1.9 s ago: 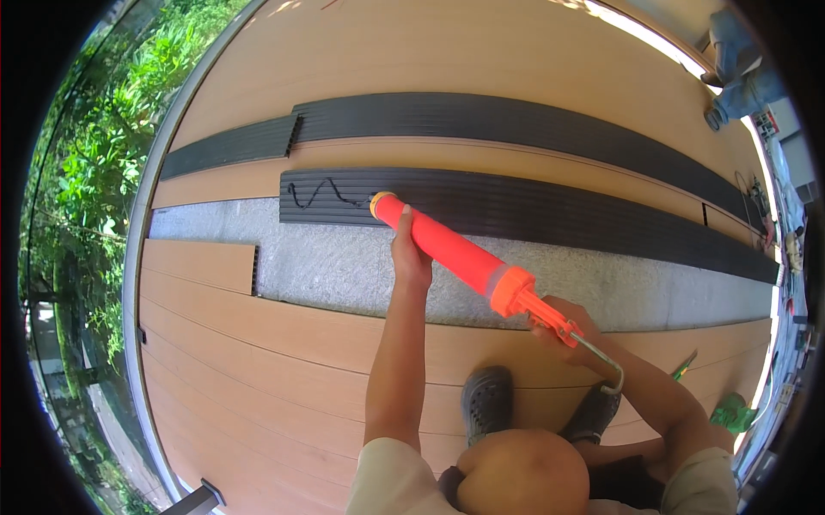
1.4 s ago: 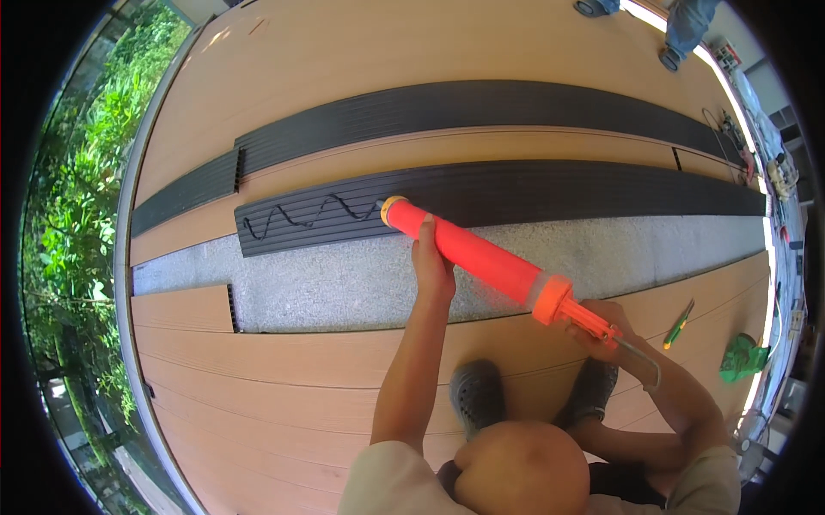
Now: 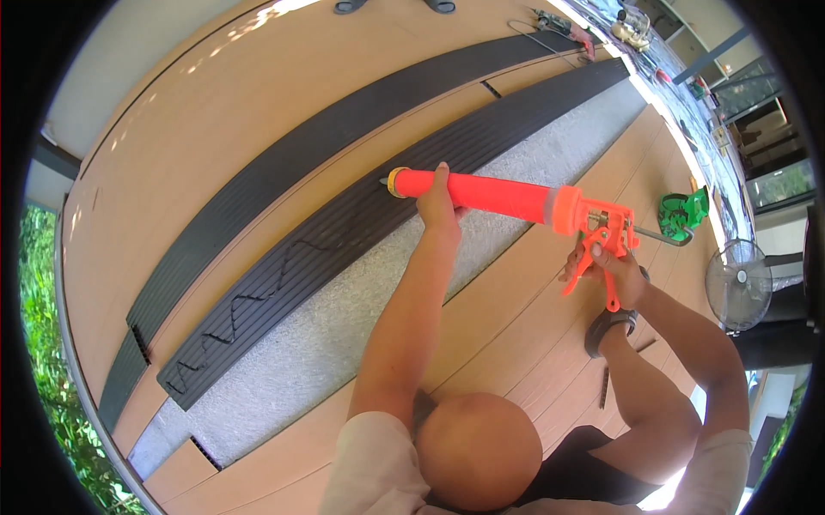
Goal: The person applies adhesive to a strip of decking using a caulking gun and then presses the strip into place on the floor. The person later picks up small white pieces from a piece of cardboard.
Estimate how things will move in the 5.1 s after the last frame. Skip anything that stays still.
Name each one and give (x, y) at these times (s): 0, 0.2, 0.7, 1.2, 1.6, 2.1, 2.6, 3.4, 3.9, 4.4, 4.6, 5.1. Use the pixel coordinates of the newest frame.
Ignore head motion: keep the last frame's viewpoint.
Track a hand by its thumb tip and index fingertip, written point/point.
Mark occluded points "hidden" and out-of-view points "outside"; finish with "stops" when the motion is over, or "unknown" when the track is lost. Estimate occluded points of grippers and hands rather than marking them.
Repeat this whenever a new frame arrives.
orange-red caulking gun: (522, 201) (544, 223) (581, 194) (603, 168) (617, 173) (627, 149) (636, 121) (641, 116) (636, 118) (639, 116) (643, 127) (650, 130)
left hand: (445, 168)/(451, 177) (476, 187)/(480, 197) (527, 161)/(528, 178) (562, 137)/(559, 148) (585, 138)/(583, 148) (595, 115)/(592, 125) (547, 170)/(528, 146) (492, 198)/(477, 199) (607, 104)/(599, 119) (619, 96)/(618, 105) (625, 106)/(624, 116) (639, 110)/(637, 119)
right hand: (598, 245)/(583, 258) (612, 260)/(605, 272) (629, 225)/(628, 240) (639, 199)/(639, 213) (646, 205)/(647, 217) (660, 183)/(649, 186) (693, 160)/(658, 153) (666, 150)/(660, 150) (660, 149)/(658, 151) (660, 144)/(661, 151) (664, 154)/(665, 160) (668, 157)/(668, 164)

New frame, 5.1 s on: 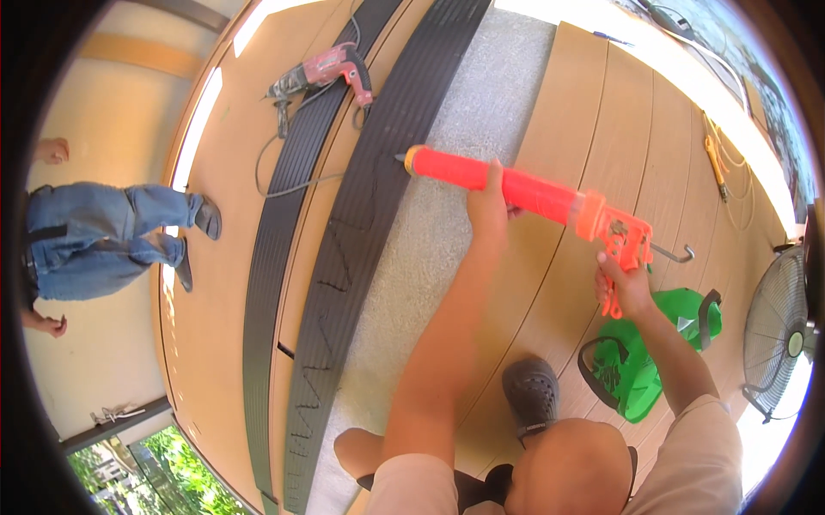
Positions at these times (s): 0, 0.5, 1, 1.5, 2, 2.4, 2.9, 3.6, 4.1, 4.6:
orange-red caulking gun: (540, 197) (549, 122) (563, 81) (571, 41) (561, 10) outside outside outside outside outside
left hand: (493, 159)/(508, 170) (513, 157)/(518, 170) (530, 236)/(532, 228) (530, 238)/(531, 227) (528, 240)/(527, 227) (532, 243)/(530, 229) (535, 245)/(532, 233) (536, 243)/(534, 232) stops
right hand: (599, 254)/(603, 269) (603, 179)/(596, 187) (608, 133)/(608, 149) (604, 86)/(601, 97) (585, 37)/(581, 44) (581, 7)/(573, 18) outside outside/(581, 5) outside (634, 36)/(622, 27)

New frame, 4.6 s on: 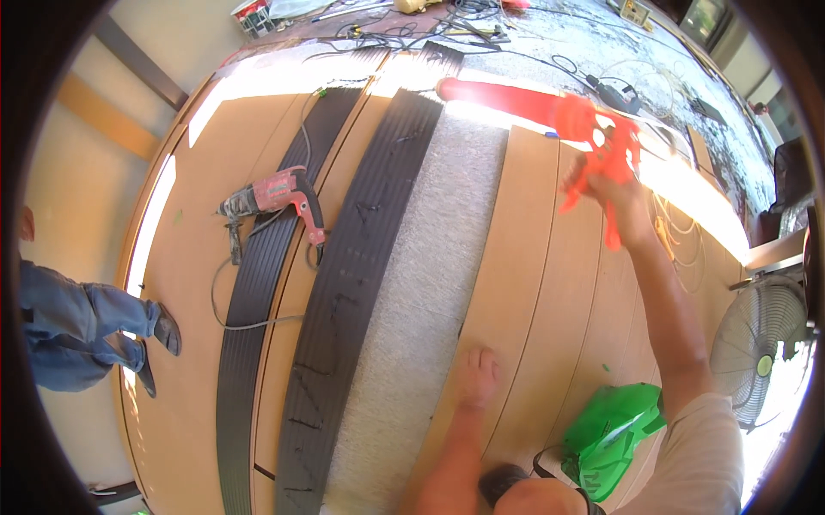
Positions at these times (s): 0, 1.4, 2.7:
orange-red caulking gun: (541, 109) (446, 401) (373, 494)
left hand: (496, 362)/(494, 351) (397, 389)/(405, 371) (329, 496)/(340, 477)
right hand: (599, 175)/(586, 160) (519, 458)/(513, 448) (457, 511)/(449, 501)

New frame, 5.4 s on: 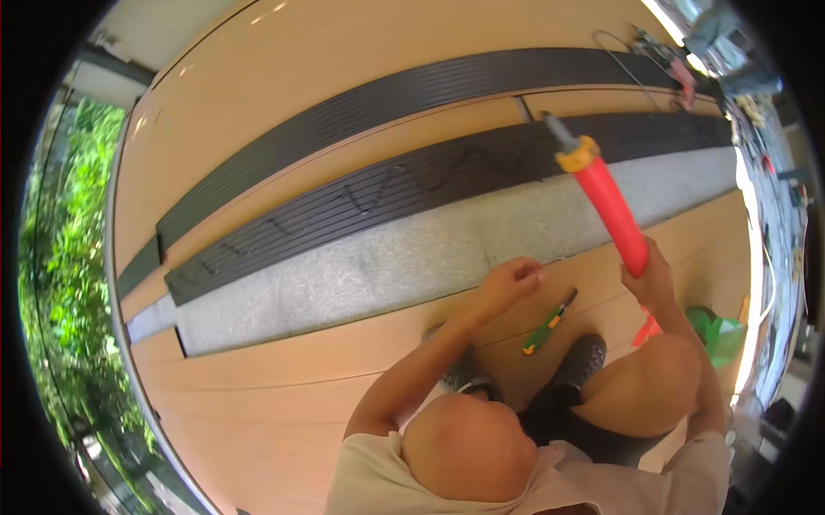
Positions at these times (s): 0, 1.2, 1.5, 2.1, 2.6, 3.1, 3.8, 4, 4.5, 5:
orange-red caulking gun: (623, 227) (396, 239) (287, 262) (283, 272) (282, 291) (387, 254) (532, 294) (563, 298) (654, 325) (642, 356)
left hand: (537, 276)/(535, 268) (322, 246)/(349, 227) (250, 273)/(263, 253) (248, 278)/(262, 260) (258, 286)/(275, 258) (314, 275)/(334, 242) (539, 290)/(538, 289) (564, 301)/(562, 297) (506, 340)/(504, 333) (493, 330)/(490, 324)
right hand: (624, 266)/(632, 239) (527, 283)/(499, 248) (346, 296)/(329, 284) (343, 308)/(339, 297) (343, 336)/(332, 305) (513, 303)/(474, 269) (585, 324)/(590, 300) (574, 322)/(582, 289) (641, 345)/(657, 329) (632, 383)/(645, 369)

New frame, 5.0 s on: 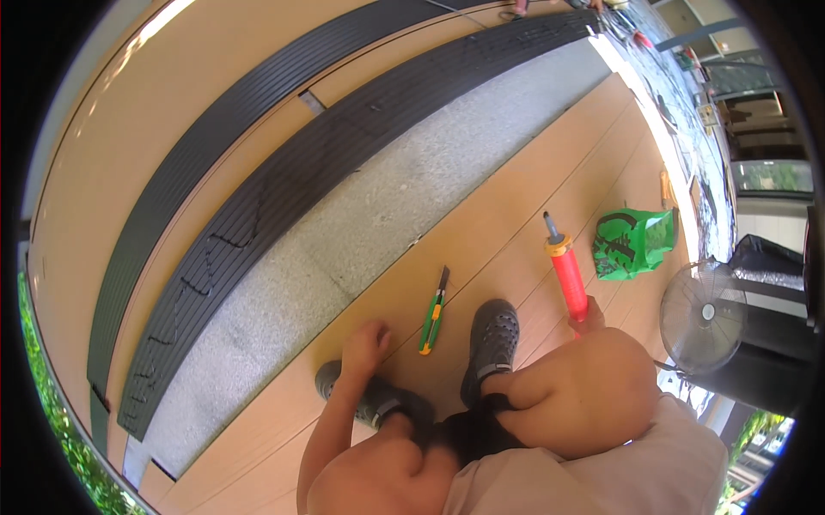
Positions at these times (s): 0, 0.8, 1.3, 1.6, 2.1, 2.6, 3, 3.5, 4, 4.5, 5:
orange-red caulking gun: (572, 286) (561, 281) (556, 280) (551, 280) (556, 277) (555, 281) (545, 283) (543, 274) (538, 274) (537, 278) (558, 268)
left hand: (388, 336)/(384, 330) (391, 335)/(387, 330) (375, 328)/(371, 319) (327, 303)/(314, 276) (325, 295)/(316, 269) (319, 319)/(314, 309) (346, 312)/(347, 299) (364, 266)/(372, 241) (361, 205)/(358, 172) (360, 214)/(355, 182) (357, 284)/(354, 278)
right hand: (573, 318)/(582, 298) (557, 309)/(567, 287) (558, 309)/(566, 287) (555, 309)/(564, 287) (556, 306)/(562, 285) (551, 309)/(559, 290) (546, 310)/(557, 287) (545, 305)/(556, 283) (540, 304)/(552, 280) (540, 304)/(552, 282) (555, 296)/(568, 276)

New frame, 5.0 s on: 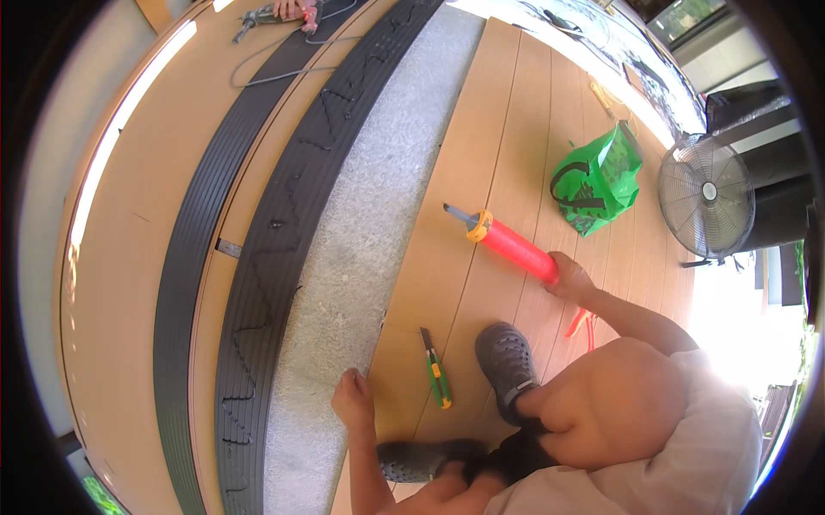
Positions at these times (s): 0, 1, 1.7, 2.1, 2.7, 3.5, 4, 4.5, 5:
orange-red caulking gun: (531, 259) (500, 184) (516, 199) stops
left hand: (358, 375)/(353, 370) (394, 432)/(383, 426) (397, 435)/(395, 438) stops
right hand: (545, 284)/(548, 256) (513, 212)/(521, 187) (500, 242)/(495, 223) (473, 341)/(463, 333) (471, 340)/(462, 335) (473, 335)/(464, 332) (472, 342)/(466, 336) stops

